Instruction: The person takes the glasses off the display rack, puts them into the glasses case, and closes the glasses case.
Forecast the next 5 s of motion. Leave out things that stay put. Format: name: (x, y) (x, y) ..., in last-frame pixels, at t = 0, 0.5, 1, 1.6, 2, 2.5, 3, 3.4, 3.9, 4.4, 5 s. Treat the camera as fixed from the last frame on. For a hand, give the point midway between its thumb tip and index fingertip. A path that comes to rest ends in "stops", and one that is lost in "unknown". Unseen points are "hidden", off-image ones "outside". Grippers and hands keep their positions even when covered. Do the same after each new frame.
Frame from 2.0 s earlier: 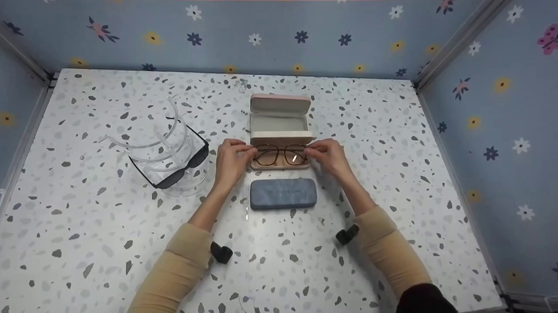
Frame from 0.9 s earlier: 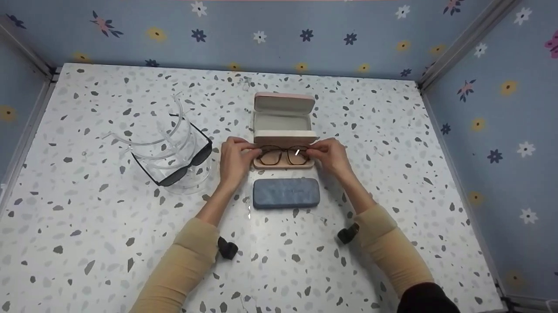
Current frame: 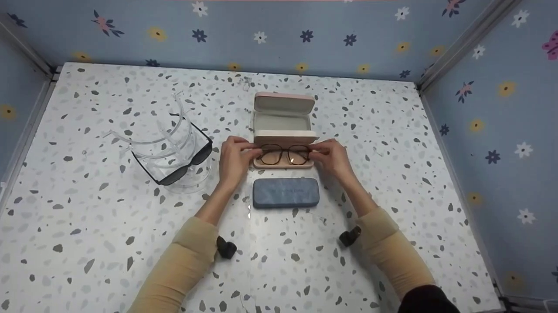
left hand: (254, 145) (246, 137) (249, 135) (249, 135) (249, 137) (251, 140) (254, 142) (254, 138) (252, 139) stops
right hand: (303, 148) (306, 144) (306, 134) (303, 134) (301, 134) (302, 137) (302, 136) (303, 137) (303, 139) (302, 141) (301, 144)

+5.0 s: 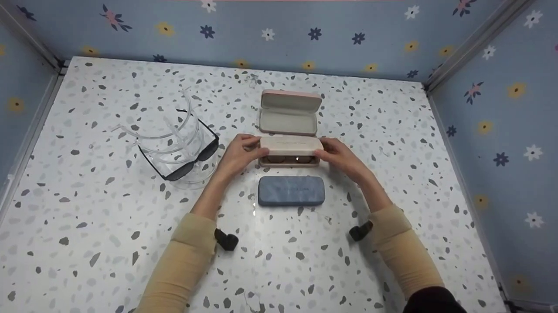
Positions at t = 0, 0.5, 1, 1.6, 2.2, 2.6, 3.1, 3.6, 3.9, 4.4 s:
beige glasses case: (289, 150) (290, 152) (290, 155) (290, 161) stops
left hand: (258, 140) (259, 145) (259, 148) (259, 154) (253, 156) (245, 162) (221, 165) (190, 166) (172, 163) (151, 162)
right hand: (307, 142) (306, 147) (305, 152) (305, 157) (304, 143) (291, 135) (270, 133) (247, 131) (236, 130) (219, 127)

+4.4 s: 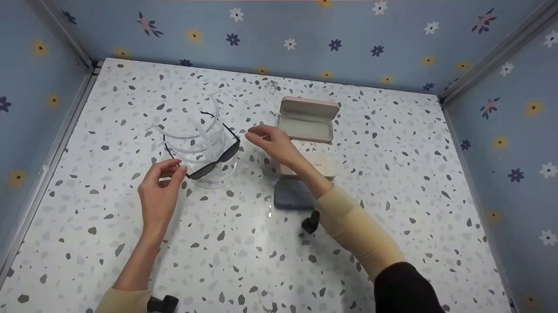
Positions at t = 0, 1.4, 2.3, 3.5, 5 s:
black sunglasses: (217, 161) (218, 163) (243, 168) (293, 166) (307, 154)
left hand: (177, 160) (184, 167) (216, 178) (267, 179) (273, 140)
right hand: (241, 130) (228, 137) (250, 136) (296, 134) (328, 142)

